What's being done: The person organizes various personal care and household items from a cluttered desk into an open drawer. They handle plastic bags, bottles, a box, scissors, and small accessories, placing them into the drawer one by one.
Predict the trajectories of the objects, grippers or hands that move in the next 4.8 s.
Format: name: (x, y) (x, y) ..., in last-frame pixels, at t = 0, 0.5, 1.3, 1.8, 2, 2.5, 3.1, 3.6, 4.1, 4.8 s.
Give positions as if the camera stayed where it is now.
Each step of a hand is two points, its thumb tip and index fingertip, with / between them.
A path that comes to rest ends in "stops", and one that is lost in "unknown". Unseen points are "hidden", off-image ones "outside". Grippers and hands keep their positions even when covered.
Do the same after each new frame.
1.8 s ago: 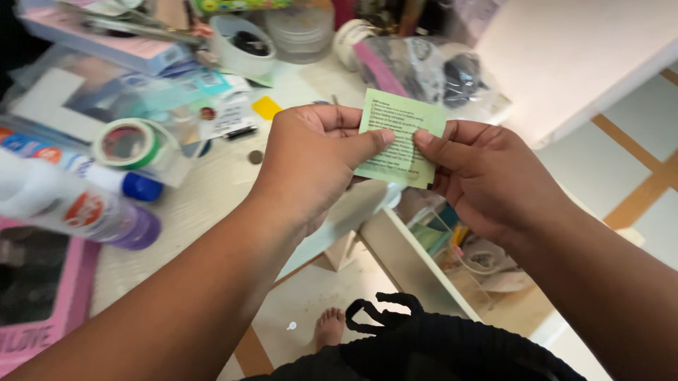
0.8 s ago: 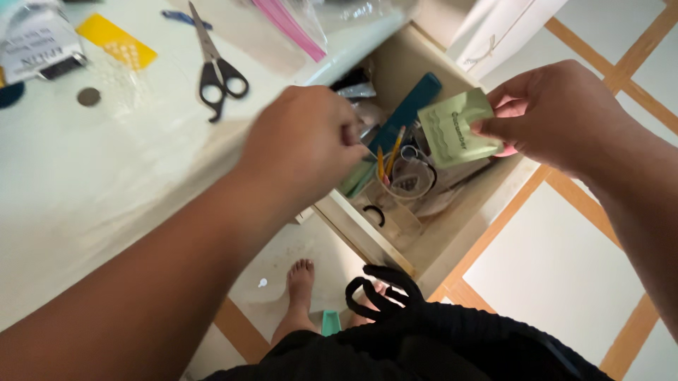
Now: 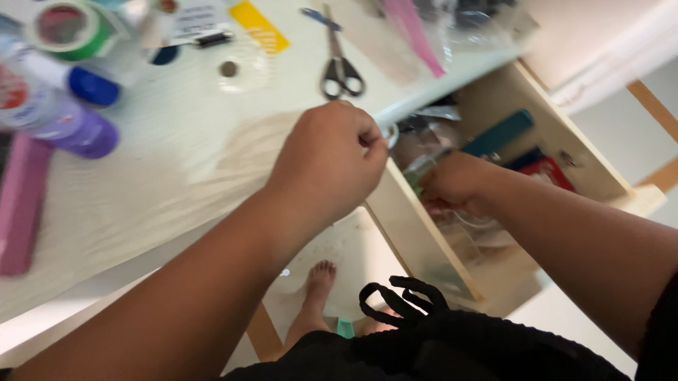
clear plastic Megabox case: (91, 11) (91, 11) (105, 25) (216, 8) (266, 0) outside (415, 50) (400, 37) (394, 43) (405, 53)
small red and gold ornament: (179, 17) (179, 17) outside outside outside outside hidden hidden hidden hidden
left hand: (381, 143)/(374, 143) (301, 146)/(304, 146) (230, 161)/(218, 174) (162, 57)/(218, 95) (177, 52)/(234, 93) (251, 33)/(245, 27) (302, 94)/(323, 71) (291, 59)/outside (299, 25)/(315, 29) outside/(317, 14)
right hand: (422, 194)/(417, 194) (405, 200)/(405, 208) (184, 23)/(196, 38) outside outside outside outside (542, 23)/outside (525, 50)/(504, 57) (533, 86)/(517, 91)

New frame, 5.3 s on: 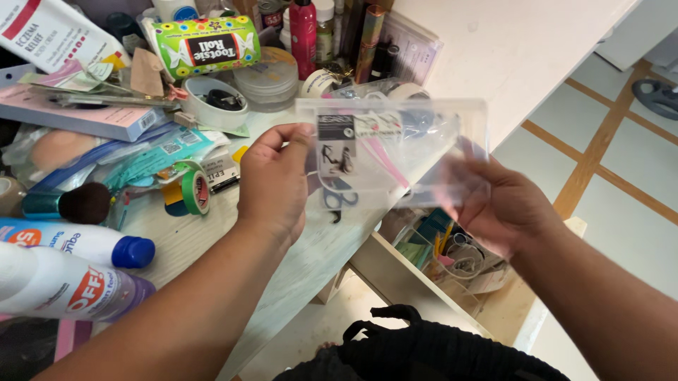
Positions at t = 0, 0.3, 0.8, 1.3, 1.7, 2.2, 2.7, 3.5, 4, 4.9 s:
clear plastic Megabox case: (394, 151) (410, 161) (515, 138) (498, 127) (460, 132) (506, 140) (546, 144) (526, 154) (507, 141) (450, 159)
small red and gold ornament: hidden hidden hidden hidden hidden (363, 119) (423, 147) hidden hidden hidden
clear zip bag with pink seal: (397, 119) (397, 119) (397, 119) (397, 119) (397, 119) (397, 119) (397, 119) (397, 119) (381, 119) (401, 85)
left hand: (306, 127)/(313, 129) (322, 124)/(333, 124) (437, 184)/(439, 189) (385, 182)/(379, 176) (356, 118)/(357, 112) (367, 125)/(362, 124) (412, 147)/(420, 147) (448, 230)/(439, 233) (368, 146)/(356, 165) (383, 83)/(379, 86)
right hand: (470, 155)/(459, 148) (479, 163)/(463, 164) (560, 185)/(549, 193) (556, 167)/(539, 171) (514, 168)/(500, 172) (555, 154)/(554, 150) (595, 160)/(593, 153) (578, 167)/(571, 159) (569, 155)/(561, 151) (470, 163)/(453, 165)

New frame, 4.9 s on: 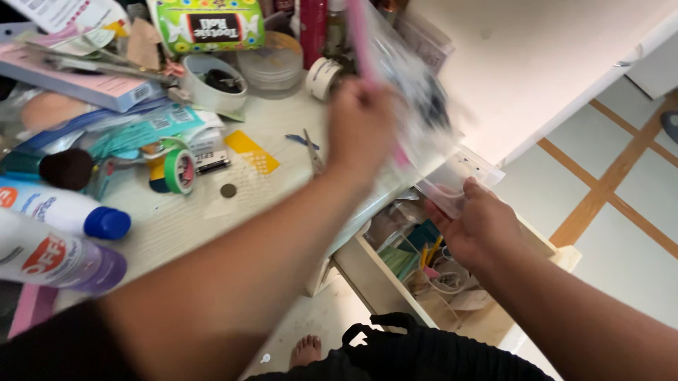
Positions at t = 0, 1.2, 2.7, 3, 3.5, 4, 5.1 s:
clear plastic Megabox case: (450, 175) (437, 166) stops
clear zip bag with pink seal: (405, 90) (393, 138) stops
white medical tape roll: (324, 78) (308, 57) (467, 196) (488, 230) (432, 283) (387, 233) hidden
left hand: (389, 86)/(385, 89) (329, 96)/(322, 83) (442, 215)/(443, 210) (385, 226)/(396, 229) (384, 231)/(392, 231) (371, 253)/(369, 255) (367, 254)/(375, 263)
right hand: (471, 182)/(455, 181) (410, 176)/(417, 201) (478, 178)/(454, 186) (479, 231)/(473, 211) (432, 302)/(413, 279) (377, 252)/(376, 223) (376, 255)/(371, 260)

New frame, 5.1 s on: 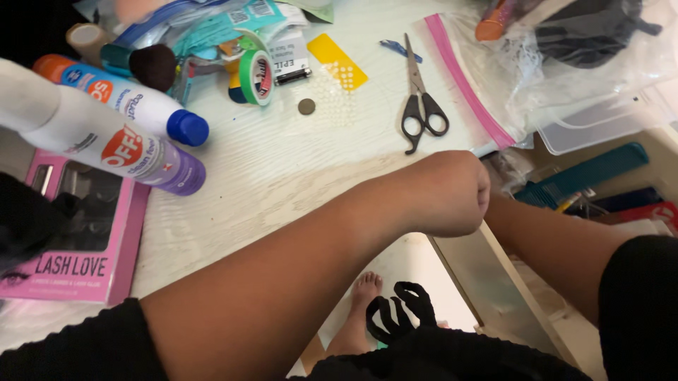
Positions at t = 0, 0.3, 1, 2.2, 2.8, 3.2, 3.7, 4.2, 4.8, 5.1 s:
white and purple OFF! spray can: (101, 135) (101, 135) (101, 135) (427, 97) (567, 183) (537, 190) (512, 198) (499, 219) hidden hidden
sunscreen spray can with blue cap: (122, 101) (122, 101) hidden outside outside outside outside (663, 275) outside outside
left hand: (463, 211)/(472, 223) (467, 213)/(474, 221) outside (452, 3)/outside (581, 187)/(593, 159) (537, 202)/(544, 164) (503, 198)/(502, 184) (502, 210)/(496, 194) (493, 222)/(487, 199) (518, 186)/(507, 176)
right hand: (472, 215)/(464, 219) (475, 205)/(476, 206) (260, 150)/(225, 96) outside outside outside outside outside outside outside

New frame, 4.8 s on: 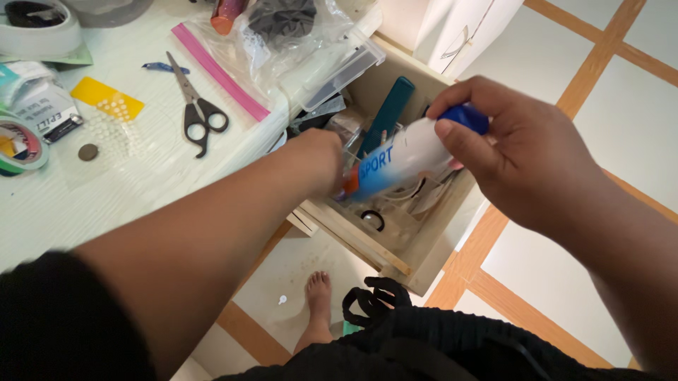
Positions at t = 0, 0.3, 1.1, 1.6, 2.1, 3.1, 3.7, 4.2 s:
white and purple OFF! spray can: hidden hidden (317, 156) (45, 134) (53, 6) (75, 10) stops
sunscreen spray can with blue cap: (408, 157) (415, 147) (385, 148) (165, 9) outside outside stops
green Tootsie Roll coin bank: outside outside outside outside outside outside (346, 129) (491, 173)
left hand: (331, 192)/(322, 174) (323, 155)/(316, 149) (315, 168)/(291, 150) (4, 110)/outside outside outside (186, 288)/(168, 40) (456, 259)/(417, 109)
right hand: (439, 131)/(436, 120) (440, 124)/(436, 116) (398, 85)/(396, 81) outside outside outside (319, 184)/(343, 74) (458, 227)/(475, 130)

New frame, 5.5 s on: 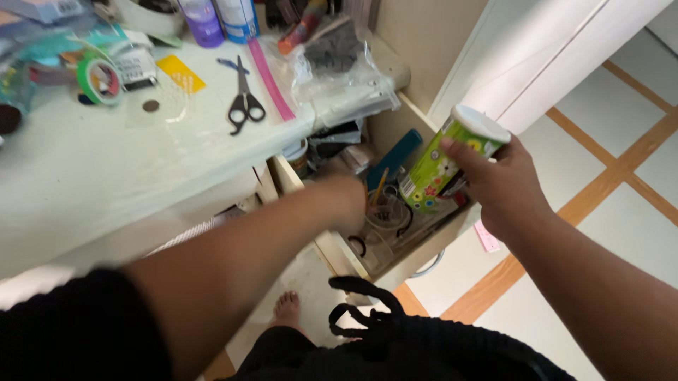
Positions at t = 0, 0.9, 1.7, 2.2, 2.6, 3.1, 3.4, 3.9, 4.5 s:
green Tootsie Roll coin bank: (450, 159) (382, 124) (362, 130) (395, 125) (374, 126) (346, 137) (323, 146) (314, 160) (285, 167)
left hand: (344, 226)/(343, 222) (335, 160)/(331, 155) (341, 184)/(337, 179) (342, 191)/(337, 183) (360, 211)/(355, 201) (337, 237)/(340, 220) (313, 234)/(330, 220) (346, 232)/(359, 226) (250, 137)/(247, 135)
right hand: (446, 144)/(469, 131) (377, 143)/(399, 94) (367, 153)/(373, 105) (392, 149)/(421, 100) (375, 156)/(397, 101) (356, 163)/(359, 110) (328, 170)/(334, 123) (320, 177)/(313, 137) (294, 156)/(317, 163)

